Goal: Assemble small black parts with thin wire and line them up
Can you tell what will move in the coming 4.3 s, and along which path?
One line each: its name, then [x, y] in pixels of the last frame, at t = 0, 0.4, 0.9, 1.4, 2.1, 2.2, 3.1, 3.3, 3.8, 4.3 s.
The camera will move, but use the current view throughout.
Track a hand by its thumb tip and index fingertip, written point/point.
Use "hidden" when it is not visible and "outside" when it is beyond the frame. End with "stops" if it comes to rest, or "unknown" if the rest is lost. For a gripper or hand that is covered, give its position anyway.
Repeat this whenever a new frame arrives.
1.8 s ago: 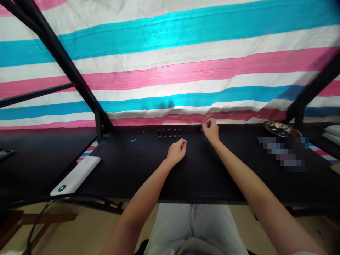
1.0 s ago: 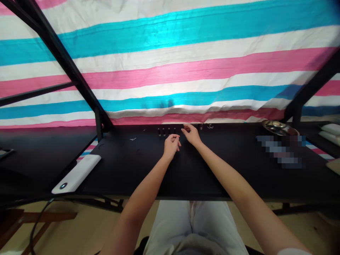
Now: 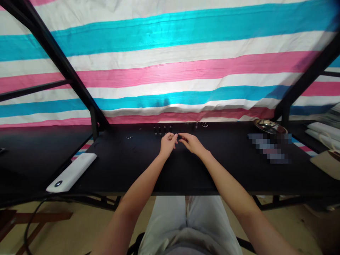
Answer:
small black part with clear tip: [178, 136] [180, 134] [180, 136] [179, 139] [193, 128] stops
right hand: [181, 141]/[177, 135] [184, 136]/[183, 136] [182, 138]/[180, 138] [180, 141]/[178, 140] [194, 127]/[193, 126] [197, 126]/[197, 125] [194, 126]/[194, 126] [194, 127]/[193, 126] [197, 129]/[196, 128] [196, 129]/[197, 129]

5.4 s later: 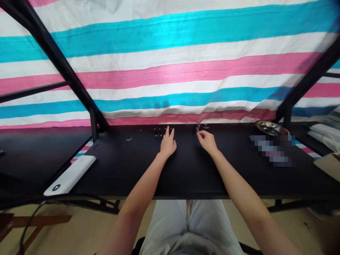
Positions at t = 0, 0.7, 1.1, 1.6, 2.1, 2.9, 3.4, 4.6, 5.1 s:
small black part with clear tip: [171, 131] [172, 130] [182, 134] [185, 136] [184, 137] [184, 138] [183, 138] stops
left hand: [174, 141]/[174, 129] [173, 139]/[176, 129] [180, 141]/[184, 131] [180, 138]/[183, 137] [182, 138]/[180, 136] [182, 139]/[181, 138] [180, 138]/[180, 141] [176, 134]/[177, 145] [175, 133]/[176, 144]
right hand: [198, 134]/[196, 135] [197, 135]/[195, 135] [188, 138]/[186, 138] [187, 137]/[186, 140] [189, 139]/[188, 138] [190, 138]/[190, 142] [189, 139]/[189, 143] [187, 140]/[187, 142] [188, 140]/[188, 139]

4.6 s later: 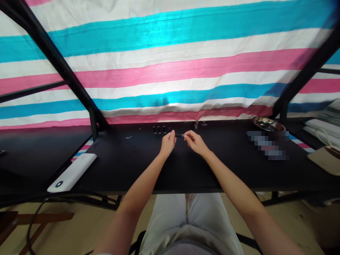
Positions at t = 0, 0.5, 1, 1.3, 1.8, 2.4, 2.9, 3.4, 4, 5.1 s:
small black part with clear tip: [180, 135] [179, 135] [179, 136] [185, 131] [181, 137] [181, 139] [193, 130] stops
left hand: [174, 131]/[175, 142] [173, 130]/[174, 141] [173, 131]/[172, 140] [177, 133]/[174, 142] [180, 134]/[177, 143] [181, 137]/[179, 141] [182, 140]/[182, 143] [182, 141]/[182, 143] [179, 139]/[178, 141] [173, 140]/[168, 131]
right hand: [185, 137]/[185, 139] [186, 137]/[186, 136] [186, 138]/[185, 137] [187, 136]/[186, 135] [182, 140]/[181, 140] [181, 142]/[181, 142] [193, 130]/[193, 131] [193, 130]/[194, 130] [195, 130]/[196, 131] [197, 132]/[198, 132]

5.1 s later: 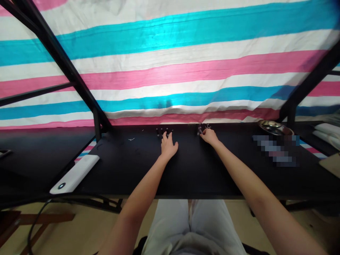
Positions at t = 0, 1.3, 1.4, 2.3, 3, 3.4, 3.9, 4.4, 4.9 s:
right hand: [201, 135]/[202, 134] [201, 128]/[201, 129] [201, 129]/[201, 130] [201, 134]/[202, 132] [204, 133]/[203, 132] [201, 134]/[202, 133] [199, 134]/[201, 134] [200, 137]/[202, 135] [195, 146]/[199, 148]

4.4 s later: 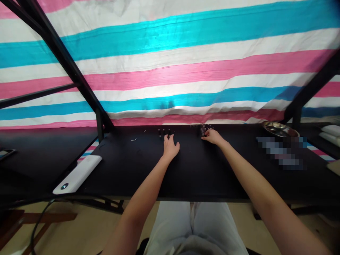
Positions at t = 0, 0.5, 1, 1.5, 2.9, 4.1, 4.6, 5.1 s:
small black part with clear tip: [169, 132] [169, 132] [170, 133] [174, 135] [194, 139] [201, 136] [200, 136] [203, 135]
left hand: [178, 143]/[173, 135] [178, 142]/[174, 133] [177, 141]/[173, 132] [178, 139]/[179, 134] [191, 145]/[188, 141] [185, 143]/[186, 141] stops
right hand: [202, 138]/[205, 136] [198, 148]/[202, 150] [196, 146]/[195, 146] [194, 147]/[193, 146] [193, 143]/[194, 143] [200, 135]/[201, 136] [200, 136]/[201, 137] [204, 138]/[204, 138]

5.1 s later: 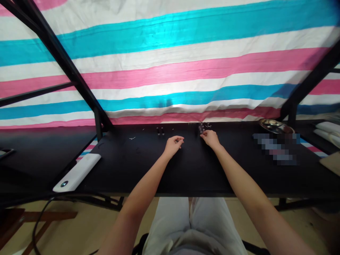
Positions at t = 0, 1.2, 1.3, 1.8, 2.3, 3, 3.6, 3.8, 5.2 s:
small black part with clear tip: [163, 131] [163, 131] [163, 131] [164, 130] [173, 128] [188, 133] [189, 136] stops
left hand: [183, 141]/[184, 139] [172, 139]/[167, 130] [173, 139]/[167, 130] [171, 138]/[168, 130] [175, 135]/[177, 128] [185, 136]/[187, 137] [186, 136]/[184, 136] [185, 136]/[183, 142] [182, 134]/[182, 141]
right hand: [201, 136]/[202, 136] [205, 132]/[206, 135] [205, 132]/[206, 135] [205, 131]/[206, 135] [197, 134]/[197, 136] [193, 135]/[193, 138] [194, 138]/[192, 137] stops

